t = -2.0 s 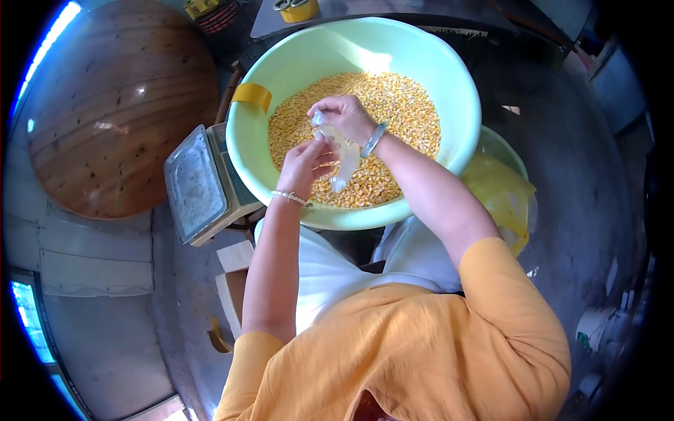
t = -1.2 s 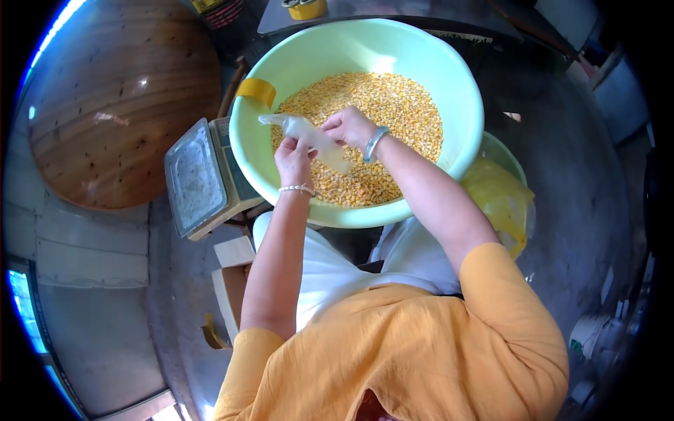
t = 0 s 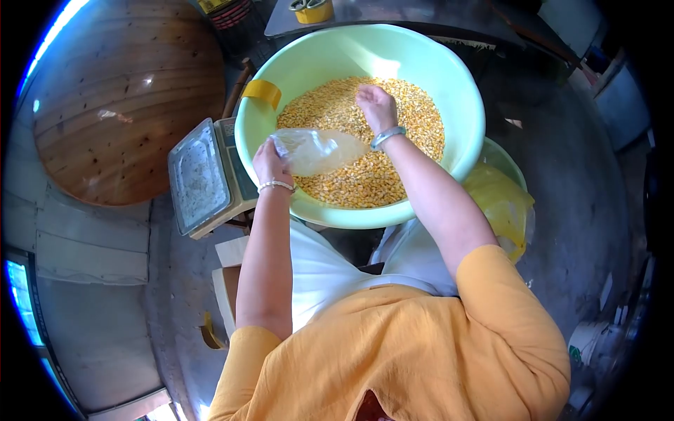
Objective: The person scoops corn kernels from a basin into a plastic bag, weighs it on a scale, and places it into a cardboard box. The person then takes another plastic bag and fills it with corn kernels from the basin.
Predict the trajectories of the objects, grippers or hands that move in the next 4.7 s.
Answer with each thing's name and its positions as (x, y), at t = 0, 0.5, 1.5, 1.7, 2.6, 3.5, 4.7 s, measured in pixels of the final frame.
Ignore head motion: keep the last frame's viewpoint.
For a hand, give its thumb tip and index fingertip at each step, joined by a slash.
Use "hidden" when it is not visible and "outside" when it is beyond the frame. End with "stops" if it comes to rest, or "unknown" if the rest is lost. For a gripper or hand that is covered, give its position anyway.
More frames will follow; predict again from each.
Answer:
clear plastic bag: (316, 152) (334, 161) (341, 130) (333, 136) (329, 154) stops
left hand: (267, 138)/(276, 136) (301, 156)/(299, 151) (328, 145)/(327, 134) (326, 164)/(323, 153) (301, 159)/(296, 152) (297, 162)/(300, 161) (297, 161)/(300, 159)
right hand: (354, 98)/(356, 91) (339, 119)/(335, 118) (344, 157)/(337, 162) (337, 159)/(332, 157) (348, 109)/(339, 102) (317, 102)/(311, 94) (304, 122)/(300, 119)

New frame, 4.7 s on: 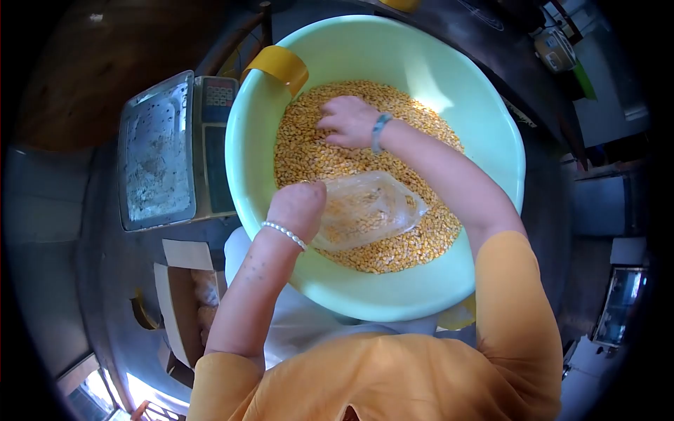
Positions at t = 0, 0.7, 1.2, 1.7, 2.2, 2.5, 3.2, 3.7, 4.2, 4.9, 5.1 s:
clear plastic bag: (364, 210) (365, 209) (366, 214) (365, 204) (370, 231) (369, 217) (369, 215) (353, 228) (359, 219) (368, 219) (367, 215)
left hand: (311, 204)/(314, 200) (310, 202)/(312, 200) (312, 201)/(315, 194) (307, 193)/(309, 184) (340, 231)/(322, 170) (316, 211)/(320, 170) (318, 204)/(316, 199) (319, 204)/(317, 198) (318, 208)/(318, 198) (322, 212)/(317, 203) (324, 208)/(314, 200)
right hand: (329, 138)/(323, 129) (411, 139)/(413, 134) (420, 222)/(417, 211) (352, 247)/(336, 237) (435, 188)/(436, 178) (411, 207)/(418, 193) (417, 188)/(422, 192) (336, 191)/(342, 195) (366, 225)/(356, 220) (405, 194)/(409, 187) (410, 193)/(413, 190)

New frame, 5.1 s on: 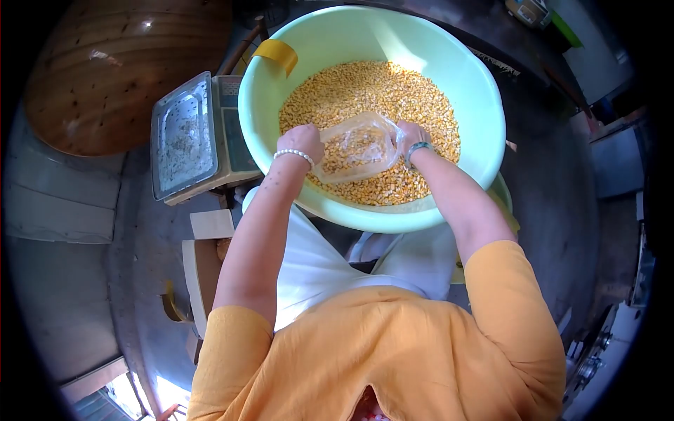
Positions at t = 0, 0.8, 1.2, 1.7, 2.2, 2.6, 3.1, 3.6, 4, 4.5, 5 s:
clear plastic bag: (356, 147) (357, 149) (346, 156) (349, 152) (356, 149) (356, 150) (357, 149) (356, 149) (346, 156) (347, 152) (358, 149)
right hand: (398, 135)/(401, 134) (397, 105)/(400, 115) (340, 134)/(348, 140) (363, 110)/(355, 115) (395, 137)/(401, 131) (394, 135)/(399, 134) (389, 133)/(396, 135) (397, 110)/(400, 118) (344, 131)/(350, 135) (364, 145)/(351, 141) (406, 114)/(406, 110)

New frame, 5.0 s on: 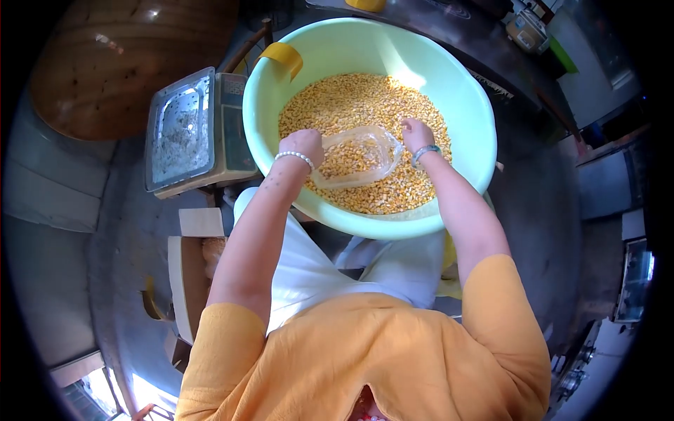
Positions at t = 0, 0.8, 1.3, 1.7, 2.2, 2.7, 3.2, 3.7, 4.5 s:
clear plastic bag: (355, 158) (352, 158) (355, 158) (346, 161) (346, 160) (354, 164) (353, 163) (352, 162) (342, 167)
left hand: (317, 148)/(312, 148) (318, 149)/(311, 150) (318, 149)/(312, 147) (318, 150)/(314, 148) (317, 150)/(313, 147) (313, 153)/(311, 149) (315, 151)/(310, 149) (305, 151)/(304, 145) (303, 152)/(304, 147)
right hand: (402, 128)/(403, 124) (386, 152)/(391, 150) (395, 112)/(396, 123) (349, 133)/(350, 137) (366, 151)/(358, 145) (381, 118)/(373, 117) (386, 144)/(391, 149) (384, 139)/(390, 149) (331, 156)/(342, 160)

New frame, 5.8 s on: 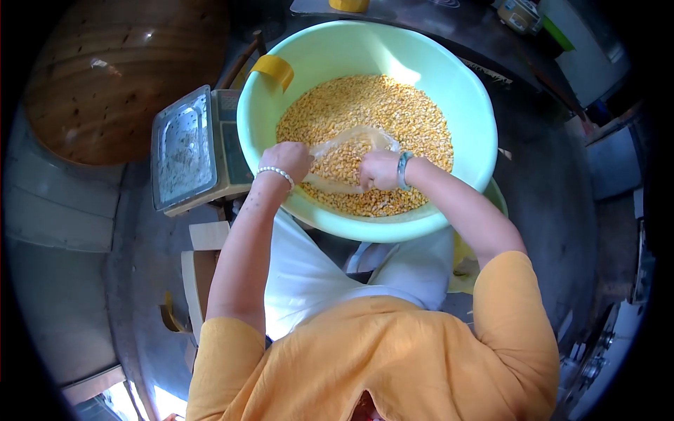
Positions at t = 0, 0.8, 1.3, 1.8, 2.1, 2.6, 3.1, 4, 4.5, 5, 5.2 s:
clear plastic bag: (345, 160) (350, 164) (349, 164) (348, 165) (347, 166) (338, 175) (341, 167) (345, 167) (347, 167) (339, 171) (334, 175)
right hand: (374, 181)/(366, 186) (384, 150)/(392, 148) (387, 154)/(391, 155) (400, 145)/(406, 146) (367, 133)/(370, 142) (322, 149)/(320, 151) (344, 176)/(333, 177) (388, 151)/(393, 152) (389, 143)/(395, 148) (339, 145)/(345, 149) (331, 144)/(337, 148)

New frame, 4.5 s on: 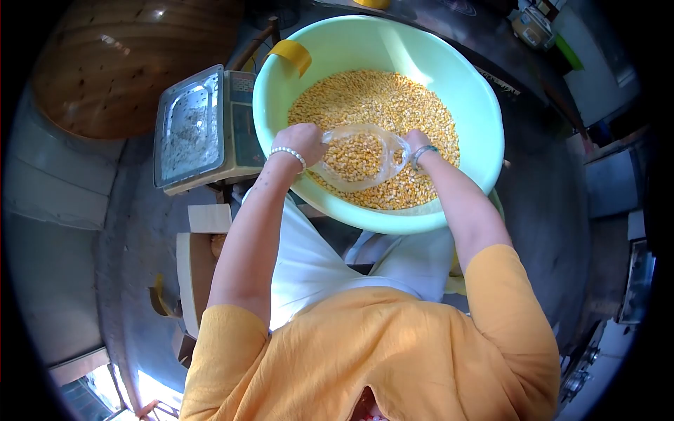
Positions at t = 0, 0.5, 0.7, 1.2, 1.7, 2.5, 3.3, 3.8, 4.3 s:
clear plastic bag: (360, 157) (352, 160) (347, 164) (353, 154) (363, 153) (361, 153) (348, 161) (350, 158) (361, 155)
left hand: (323, 145)/(313, 148) (322, 142)/(313, 145) (321, 144)/(314, 146) (323, 149)/(315, 146) (326, 159)/(315, 150) (327, 149)/(315, 149) stops
right hand: (398, 139)/(404, 145) (352, 135)/(357, 140) (344, 133)/(349, 138) (378, 146)/(371, 138) (404, 137)/(405, 135) (408, 124)/(411, 130) (349, 138)/(350, 146) (368, 138)/(365, 137) (395, 123)/(385, 126)

